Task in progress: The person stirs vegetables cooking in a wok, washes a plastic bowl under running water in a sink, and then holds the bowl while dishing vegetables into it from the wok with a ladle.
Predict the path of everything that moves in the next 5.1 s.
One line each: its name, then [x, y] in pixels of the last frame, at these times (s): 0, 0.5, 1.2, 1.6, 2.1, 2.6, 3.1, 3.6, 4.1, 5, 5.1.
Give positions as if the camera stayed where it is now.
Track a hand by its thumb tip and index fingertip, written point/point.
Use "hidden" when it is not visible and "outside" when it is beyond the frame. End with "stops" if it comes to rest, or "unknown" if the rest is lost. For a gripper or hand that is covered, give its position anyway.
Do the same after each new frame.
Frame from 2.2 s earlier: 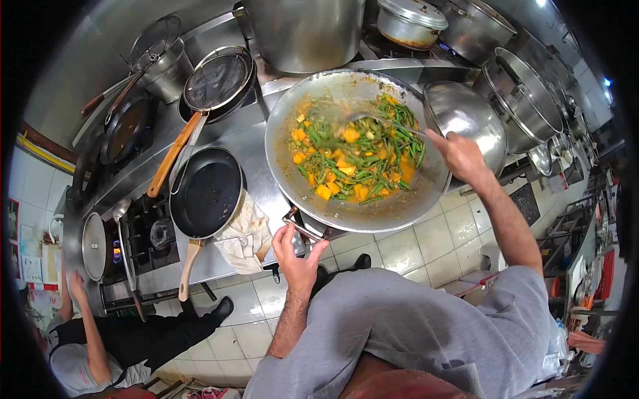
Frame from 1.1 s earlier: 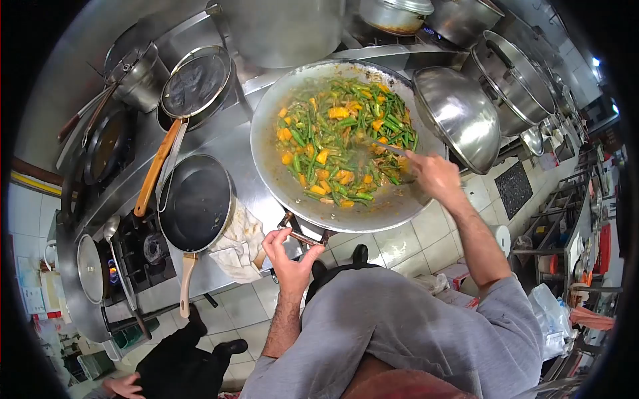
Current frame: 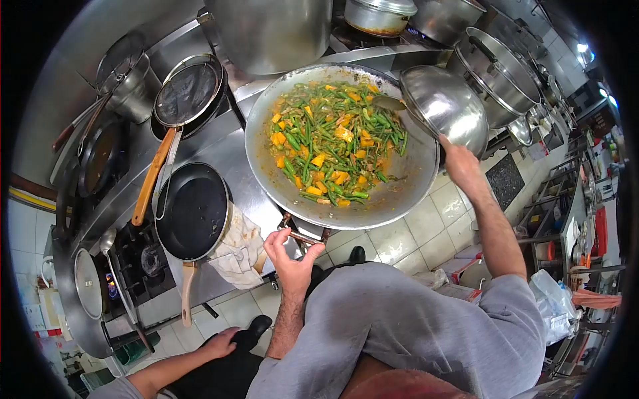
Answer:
long metal ladle: [411, 114] [378, 133] [410, 168] [420, 164] [407, 172] hidden hidden hidden hidden hidden hidden
left hand: [322, 247]/[287, 230] [323, 246]/[288, 229] [274, 260]/[254, 252] [305, 284]/[292, 283] [341, 335]/[337, 339] [331, 395]/outside outside outside stops
right hand: [451, 153]/[443, 140] [392, 151]/[385, 144] [447, 203]/[436, 184] [470, 188]/[459, 174] [440, 178]/[426, 165] [316, 380]/[299, 390] outside outside outside outside outside

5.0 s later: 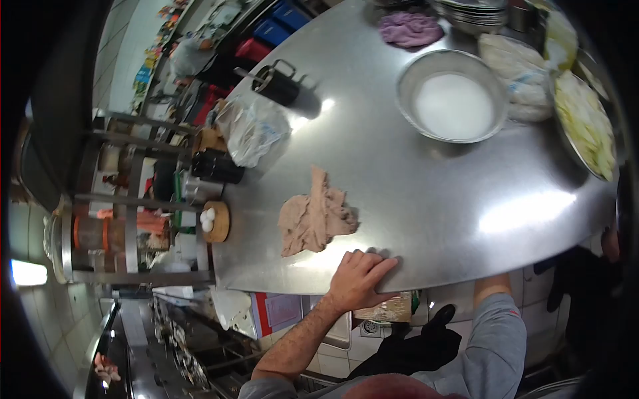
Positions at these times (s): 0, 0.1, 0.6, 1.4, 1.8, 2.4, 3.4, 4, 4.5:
left hand: [392, 296]/[396, 261] [395, 297]/[399, 263] [396, 299]/[395, 268] outside/[522, 389] unknown
right hand: [415, 224]/[413, 216] [415, 225]/[413, 217] [424, 291]/[420, 281] unknown

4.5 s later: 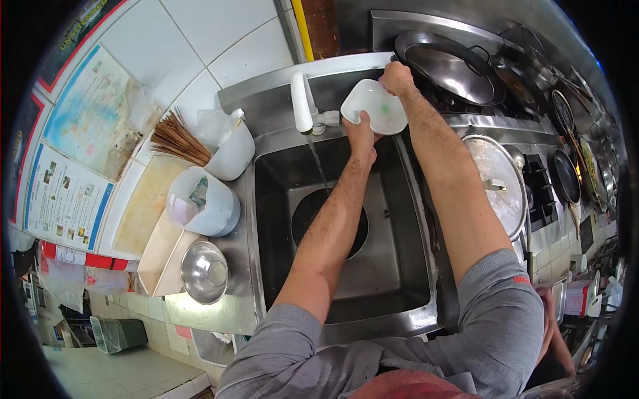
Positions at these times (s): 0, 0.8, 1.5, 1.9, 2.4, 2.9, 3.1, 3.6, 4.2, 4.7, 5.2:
white square plastic bowl: [374, 108] [315, 187] [325, 198] [326, 193] [331, 185] [321, 177] [301, 184] [331, 190] [340, 178] [324, 200] [343, 177]
left hand: [364, 111]/[356, 107] [296, 190]/[293, 186] [306, 198]/[302, 191] [308, 197]/[304, 191] [353, 211]/[350, 195] [320, 195]/[311, 174] [327, 190]/[315, 170] [309, 197]/[303, 185] [338, 200]/[321, 183] [312, 196]/[302, 186] [318, 188]/[299, 175]
right hand: [383, 76]/[386, 79] [323, 176]/[331, 150] [324, 121]/[330, 118] [325, 146]/[333, 139] [347, 169]/[342, 168] [338, 176]/[334, 174] [320, 184]/[313, 181] [340, 201]/[340, 194] [356, 171]/[352, 169] [337, 192]/[333, 195] [360, 181]/[357, 178]

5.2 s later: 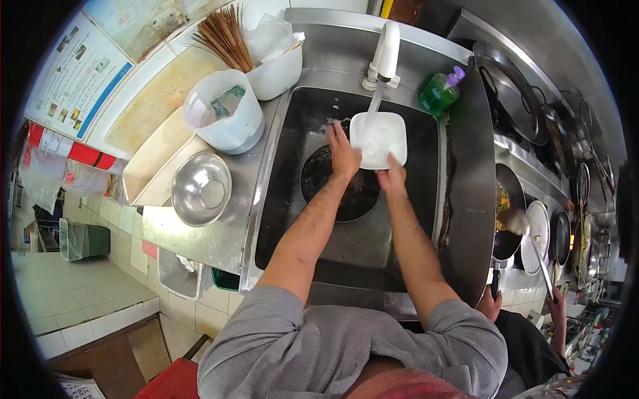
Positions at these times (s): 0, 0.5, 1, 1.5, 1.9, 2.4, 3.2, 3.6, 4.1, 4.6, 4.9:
white square plastic bowl: [378, 140] [340, 158] [380, 146] [349, 156] [379, 147] [375, 157] [358, 163] [385, 145] [367, 146] [373, 150] [362, 155]
left hand: [355, 140]/[341, 120] [346, 139]/[336, 125] [356, 142]/[337, 123] [365, 151]/[360, 131] [355, 151]/[345, 130] [364, 145]/[361, 139] [360, 147]/[349, 127] [375, 161]/[364, 136] [351, 134]/[352, 124] [372, 133]/[366, 129] [350, 141]/[355, 131]
right hand: [394, 151]/[390, 147] [360, 151]/[358, 146] [386, 161]/[388, 151] [371, 156]/[366, 154] [391, 162]/[389, 157] [371, 168]/[371, 166] [381, 155]/[376, 154] [410, 151]/[403, 146] [382, 141]/[385, 132] [398, 92]/[400, 79] [386, 80]/[394, 69]

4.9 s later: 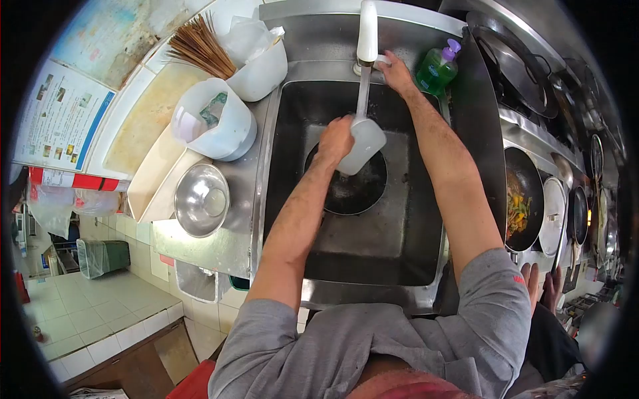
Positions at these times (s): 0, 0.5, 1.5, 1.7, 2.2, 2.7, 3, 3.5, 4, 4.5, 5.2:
long metal ladle: hidden hidden hidden hidden hidden hidden [601, 260] [601, 260] [601, 260] [601, 260] [606, 273]
white square plastic bowl: [360, 146] [317, 205] [362, 378] outside outside outside [511, 393] [554, 350] [584, 303] [591, 275] [600, 259]
left hand: [345, 132]/[350, 121] [293, 206]/[294, 188] [355, 370]/[367, 367] outside outside outside [511, 389]/[514, 385] [551, 353]/[554, 346] [582, 306]/[583, 300] [591, 281]/[589, 273] [601, 261]/[598, 256]
right hand: [377, 63]/[384, 50] [381, 63]/[385, 66] [383, 383]/[389, 375] outside outside outside outside [537, 378]/[538, 372] [569, 335]/[570, 332] [605, 277]/[610, 274] [605, 288]/[606, 283]

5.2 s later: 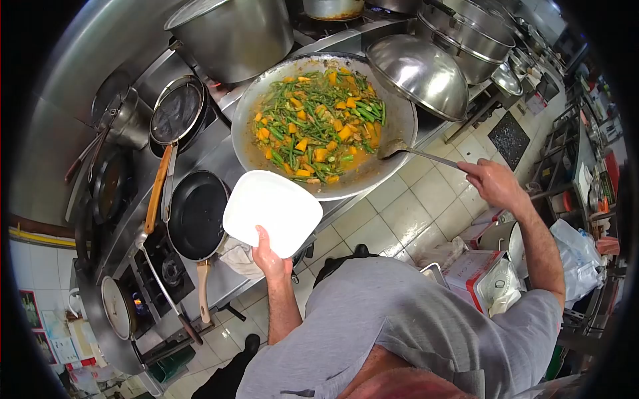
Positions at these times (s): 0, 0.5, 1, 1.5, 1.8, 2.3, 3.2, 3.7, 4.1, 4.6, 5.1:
long metal ladle: [427, 156] [368, 109] [385, 135] [338, 156] [340, 142] [375, 104] [338, 80] [357, 61] [336, 91] [359, 88] [374, 100]
white square plastic bowl: [272, 213] [275, 216] [271, 221] [257, 227] [255, 215] [265, 209] [281, 217] [286, 216] [285, 216] [273, 217] [251, 219]
left hand: [258, 226]/[264, 214] [260, 228]/[262, 218] [254, 233]/[258, 222] [242, 239]/[244, 228] [242, 230]/[244, 219] [253, 230]/[253, 217] [279, 232]/[272, 226] [281, 232]/[271, 225] [282, 231]/[273, 226] [269, 233]/[262, 225] [250, 235]/[245, 226]
right hand: [473, 180]/[463, 166] [388, 124]/[381, 117] [425, 160]/[417, 146] [362, 175]/[359, 165] [358, 153]/[355, 146] [435, 118]/[417, 106] [364, 82]/[350, 77] [402, 77]/[384, 64] [355, 92]/[348, 91] [408, 97]/[383, 84] [416, 106]/[406, 101]

